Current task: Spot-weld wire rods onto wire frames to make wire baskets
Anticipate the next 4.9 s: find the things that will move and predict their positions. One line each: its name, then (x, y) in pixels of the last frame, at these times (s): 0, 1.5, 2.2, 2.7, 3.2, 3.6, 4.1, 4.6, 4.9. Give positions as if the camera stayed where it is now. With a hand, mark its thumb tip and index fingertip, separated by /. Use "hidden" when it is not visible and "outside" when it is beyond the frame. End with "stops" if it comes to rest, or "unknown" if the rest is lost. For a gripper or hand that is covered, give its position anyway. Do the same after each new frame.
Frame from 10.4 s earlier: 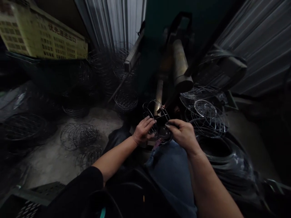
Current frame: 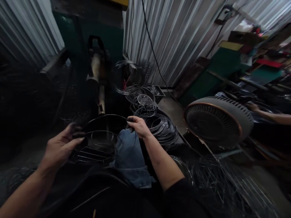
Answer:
round wire basket frame: (99, 140) (93, 132) (101, 121) (103, 116) (103, 116) (103, 115) (103, 115) (102, 114) (104, 118)
right hand: (127, 122)/(126, 120) (97, 121)/(100, 121) (111, 115)/(115, 116) (111, 110)/(115, 111) (113, 108)/(114, 108) (111, 108)/(115, 109) (111, 108)/(114, 109) (112, 109)/(115, 109) (121, 116)/(122, 114)

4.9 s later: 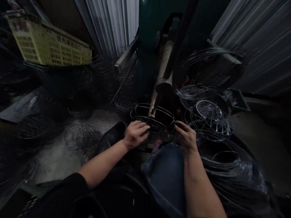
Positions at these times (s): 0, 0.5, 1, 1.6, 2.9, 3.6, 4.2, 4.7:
round wire basket frame: (153, 120) (157, 124) (150, 120) (150, 120) (154, 124) (152, 121) (153, 123) (150, 121)
left hand: (146, 130)/(148, 123) (165, 145)/(157, 125) (155, 127)/(153, 120) (155, 128)/(152, 121) (153, 137)/(154, 127) (153, 133)/(152, 121) (154, 132)/(149, 118) (151, 129)/(145, 115)
right hand: (174, 126)/(176, 123) (172, 141)/(173, 139) (160, 124)/(160, 125) (161, 126)/(161, 127) (161, 140)/(162, 139) (160, 123)/(162, 123) (163, 132)/(162, 133) (156, 130)/(157, 129)

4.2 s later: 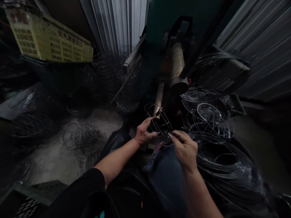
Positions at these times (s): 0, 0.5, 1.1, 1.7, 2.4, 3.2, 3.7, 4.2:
left hand: (159, 133)/(155, 118) (156, 130)/(150, 115) (156, 128)/(151, 114) (158, 127)/(152, 113) (155, 122)/(151, 113) (154, 123)/(151, 120) (154, 123)/(151, 124) (154, 121)/(150, 123)
right hand: (171, 134)/(170, 134) (164, 132)/(164, 130) (166, 128)/(166, 128) (169, 125)/(168, 125) (168, 124)/(167, 125) (172, 140)/(172, 138) (171, 136)/(169, 134) (170, 134)/(169, 132)

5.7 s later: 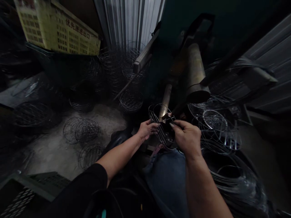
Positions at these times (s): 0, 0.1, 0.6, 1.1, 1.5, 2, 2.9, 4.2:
left hand: (159, 125)/(157, 123) (159, 124)/(157, 123) (157, 124)/(155, 125) (155, 120)/(156, 124) (154, 119)/(157, 125) (159, 140)/(160, 125) (160, 134)/(157, 116) unknown
right hand: (173, 123)/(170, 124) (173, 122)/(170, 123) (175, 131)/(176, 127) (175, 128)/(171, 128) (172, 120)/(169, 119) (177, 147)/(176, 145) (173, 127)/(173, 125) (172, 132)/(173, 127)

